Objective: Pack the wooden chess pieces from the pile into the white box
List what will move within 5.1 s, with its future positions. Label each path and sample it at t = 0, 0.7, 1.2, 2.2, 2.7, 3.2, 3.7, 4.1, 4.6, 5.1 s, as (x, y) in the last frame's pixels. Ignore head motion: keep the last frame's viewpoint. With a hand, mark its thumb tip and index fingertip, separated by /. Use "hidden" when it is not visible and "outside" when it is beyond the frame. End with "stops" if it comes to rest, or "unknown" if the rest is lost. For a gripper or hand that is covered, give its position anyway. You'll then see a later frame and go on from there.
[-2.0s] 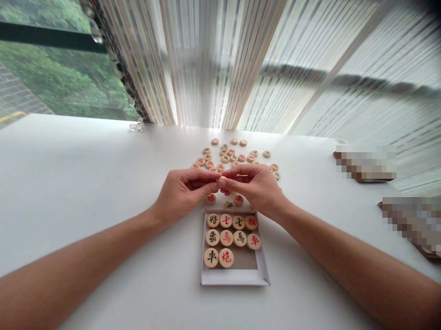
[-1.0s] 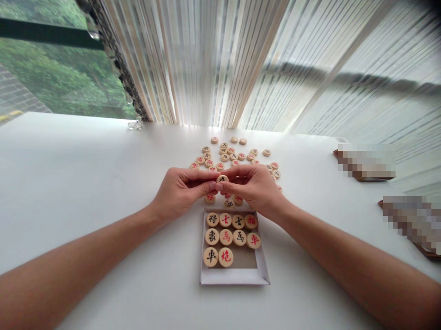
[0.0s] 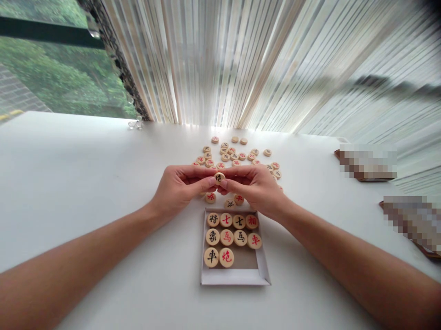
left hand: (222, 182)/(220, 172) (224, 183)/(221, 177) (222, 180)/(219, 168) (223, 191)/(225, 179) (226, 189)/(223, 174) (223, 188)/(224, 177) (223, 183)/(219, 173) (223, 182)/(218, 172) (223, 186)/(219, 170) (224, 186)/(221, 172)
right hand: (216, 187)/(210, 174) (217, 181)/(215, 180) (222, 174)/(216, 168) (216, 187)/(218, 179) (217, 191)/(214, 171) (216, 188)/(217, 180) (215, 189)/(211, 173) (218, 188)/(216, 174) (219, 187)/(215, 169) (220, 178)/(218, 189)

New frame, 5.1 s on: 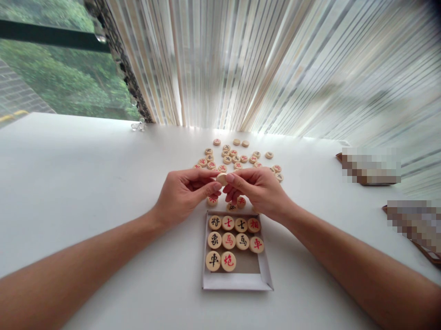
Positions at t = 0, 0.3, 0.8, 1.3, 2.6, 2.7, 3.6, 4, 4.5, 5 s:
wooden chess piece with black 炮 character: (222, 180) (222, 184) (223, 185) (224, 187) (223, 187) (223, 187) (222, 187) (226, 188) (241, 193) (253, 256)
left hand: (227, 189)/(224, 175) (229, 197)/(229, 178) (230, 200)/(230, 181) (228, 198)/(227, 180) (231, 204)/(227, 182) (232, 204)/(227, 181) (220, 190)/(219, 188) (220, 194)/(223, 189) (215, 191)/(221, 185) (215, 190)/(221, 185)
right hand: (224, 181)/(221, 192) (216, 189)/(223, 195) (221, 184)/(226, 198) (217, 201)/(222, 194) (219, 202)/(220, 194) (219, 199)/(219, 193) (220, 199)/(217, 183) (222, 201)/(221, 188) (238, 204)/(241, 200) (258, 267)/(258, 262)

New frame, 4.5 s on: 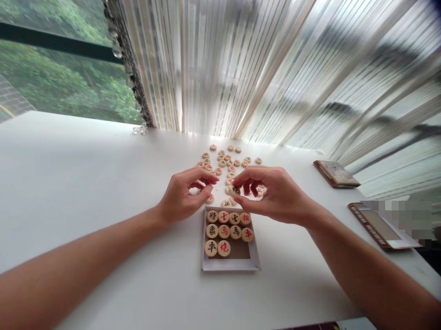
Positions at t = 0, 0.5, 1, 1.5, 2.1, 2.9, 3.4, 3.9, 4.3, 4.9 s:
wooden chess piece with black 炮 character: (236, 190) (245, 244) (238, 251) (237, 249) stops
wooden chess piece with black 炮 character: hidden (238, 184) (238, 184) (238, 184) (238, 184) (238, 184) (238, 184) (243, 183) (220, 171) (218, 176)
left hand: (213, 188)/(219, 183) (213, 187)/(218, 183) (213, 187)/(218, 183) (214, 187)/(219, 183) (214, 187)/(219, 183) (207, 178)/(212, 176) (208, 180)/(213, 177) (210, 181)/(214, 179) (214, 180)/(215, 177) (220, 184)/(217, 179)
right hand: (233, 198)/(236, 194) (249, 250)/(249, 245) (242, 255)/(238, 253) (241, 253)/(238, 258) (247, 249)/(243, 257) (251, 189)/(248, 186) (237, 187)/(234, 187) (241, 189)/(244, 188) (220, 174)/(225, 171) (219, 183)/(220, 176)

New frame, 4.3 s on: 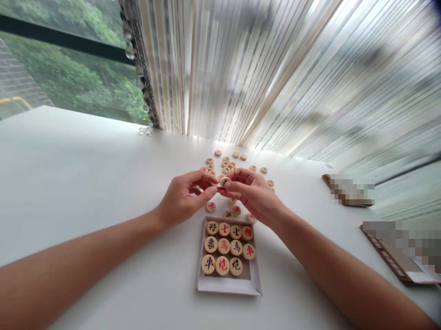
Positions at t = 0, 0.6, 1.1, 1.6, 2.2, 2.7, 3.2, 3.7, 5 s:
left hand: (218, 189)/(218, 185) (223, 193)/(221, 188) (222, 193)/(223, 184) (223, 192)/(221, 187) (224, 192)/(225, 183) (225, 197)/(224, 180) stops
right hand: (224, 184)/(229, 179) (223, 193)/(224, 185) (224, 190)/(222, 184) (222, 196)/(224, 186) (225, 189)/(223, 183) (225, 188)/(222, 181) (221, 197)/(221, 186) (223, 195)/(224, 184) (224, 190)/(222, 183)

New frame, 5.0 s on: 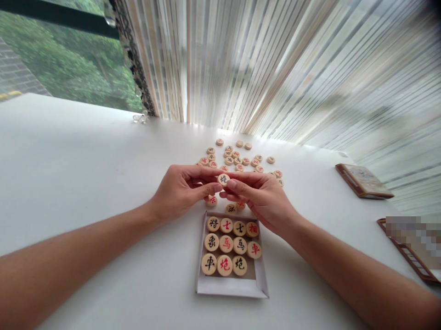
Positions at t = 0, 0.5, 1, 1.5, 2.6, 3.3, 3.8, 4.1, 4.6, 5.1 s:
wooden chess piece with black 炮 character: (223, 180) (228, 188) (225, 182) (230, 188) (226, 185) (225, 181) stops
left hand: (226, 191)/(227, 172) (226, 197)/(236, 185) (229, 191)/(229, 175) (225, 195)/(237, 183) (226, 194)/(229, 179) (224, 191)/(226, 176) stops
right hand: (225, 183)/(223, 175) (220, 197)/(226, 188) (225, 186)/(223, 180) (221, 199)/(227, 192) (225, 187)/(218, 182) (223, 197)/(228, 176) stops

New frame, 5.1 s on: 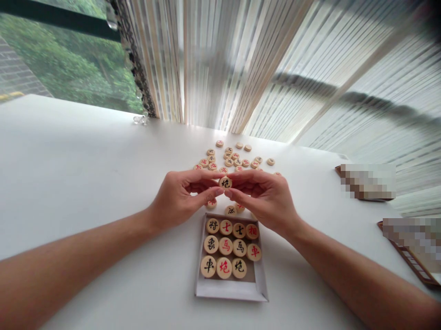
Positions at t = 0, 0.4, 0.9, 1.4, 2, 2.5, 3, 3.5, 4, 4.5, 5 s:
wooden chess piece with black 炮 character: (225, 183) (226, 183) (225, 183) (225, 184) (225, 184) (224, 186) (226, 192) (228, 198) (227, 195) (227, 193) (224, 190)
left hand: (226, 193)/(226, 175) (225, 190)/(227, 175) (225, 190)/(227, 176) (227, 193)/(226, 177) (227, 193)/(226, 178) (226, 198)/(229, 177) (226, 201)/(233, 189) (226, 203)/(229, 195) (227, 202)/(232, 193) (226, 202)/(231, 190) (223, 194)/(222, 193)
right hand: (222, 199)/(226, 179) (223, 198)/(227, 180) (223, 197)/(226, 179) (223, 198)/(226, 179) (223, 196)/(224, 179) (221, 192)/(225, 197) (222, 192)/(226, 203) (217, 212)/(228, 203) (223, 203)/(224, 202) (225, 200)/(222, 195) (224, 200)/(221, 186)

